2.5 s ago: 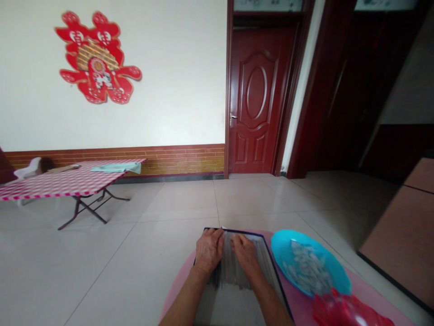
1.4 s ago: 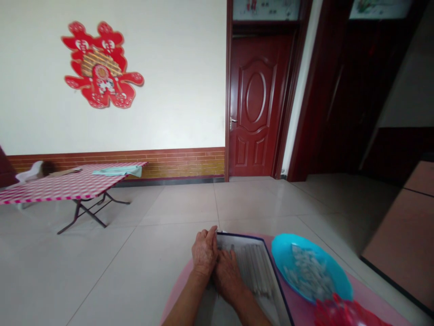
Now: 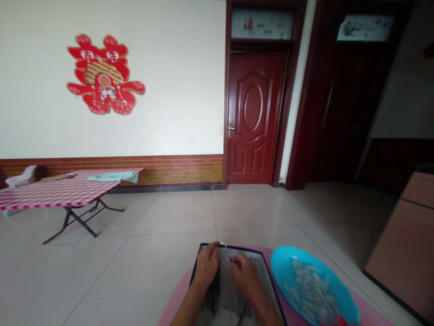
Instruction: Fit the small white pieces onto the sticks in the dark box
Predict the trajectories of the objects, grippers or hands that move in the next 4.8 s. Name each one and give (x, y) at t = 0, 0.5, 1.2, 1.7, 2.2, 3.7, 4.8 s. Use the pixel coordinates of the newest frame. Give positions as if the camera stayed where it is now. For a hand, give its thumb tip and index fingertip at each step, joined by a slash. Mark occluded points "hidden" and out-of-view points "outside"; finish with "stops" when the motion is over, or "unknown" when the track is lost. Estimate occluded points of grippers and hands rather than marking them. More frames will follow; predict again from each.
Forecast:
clear plastic pen barrel: (218, 246) (224, 248) (244, 248) (232, 251) (232, 257) (225, 261) (223, 262)
thin black pen refill: (230, 257) (233, 254) (241, 253) (230, 257) hidden hidden hidden
left hand: (215, 248)/(220, 244) (222, 251)/(227, 248) (233, 263)/(238, 264) (230, 255)/(233, 267) (232, 263)/(238, 262) (223, 260)/(228, 255) (225, 263)/(230, 261)
right hand: (233, 266)/(230, 266) (233, 249)/(232, 247) (244, 243)/(247, 240) (234, 247)/(234, 245) (243, 243)/(244, 243) (234, 266)/(224, 258) unknown

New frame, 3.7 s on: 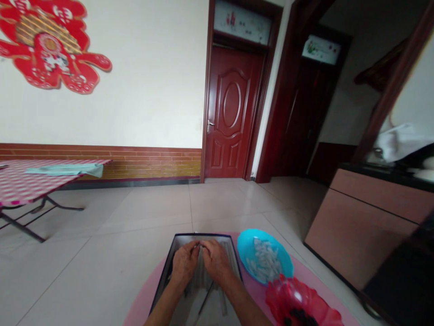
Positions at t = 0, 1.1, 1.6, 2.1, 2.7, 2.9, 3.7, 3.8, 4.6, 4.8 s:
small dark pen tip: hidden hidden hidden (207, 235) (204, 241) stops

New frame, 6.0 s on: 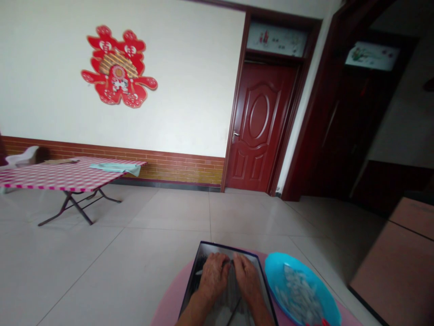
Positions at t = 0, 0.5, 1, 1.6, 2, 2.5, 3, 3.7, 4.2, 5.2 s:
clear plastic pen barrel: (220, 264) (219, 264) (220, 265) (220, 264) (220, 264) (221, 263) (220, 262) (222, 260) (223, 254) (225, 252)
left hand: (226, 264)/(229, 263) (225, 263)/(229, 262) (226, 264)/(230, 264) (226, 264)/(230, 264) (226, 264)/(230, 263) (227, 263)/(231, 263) (227, 261)/(232, 261) (228, 262)/(233, 259) (226, 256)/(230, 252) (226, 255)/(230, 255)
right hand: (235, 255)/(232, 264) (235, 256)/(232, 265) (236, 256)/(232, 266) (236, 255)/(233, 266) (235, 258)/(232, 265) (237, 254)/(232, 263) (236, 255)/(233, 265) (238, 254)/(234, 263) (244, 251)/(238, 259) (271, 260)/(264, 259)

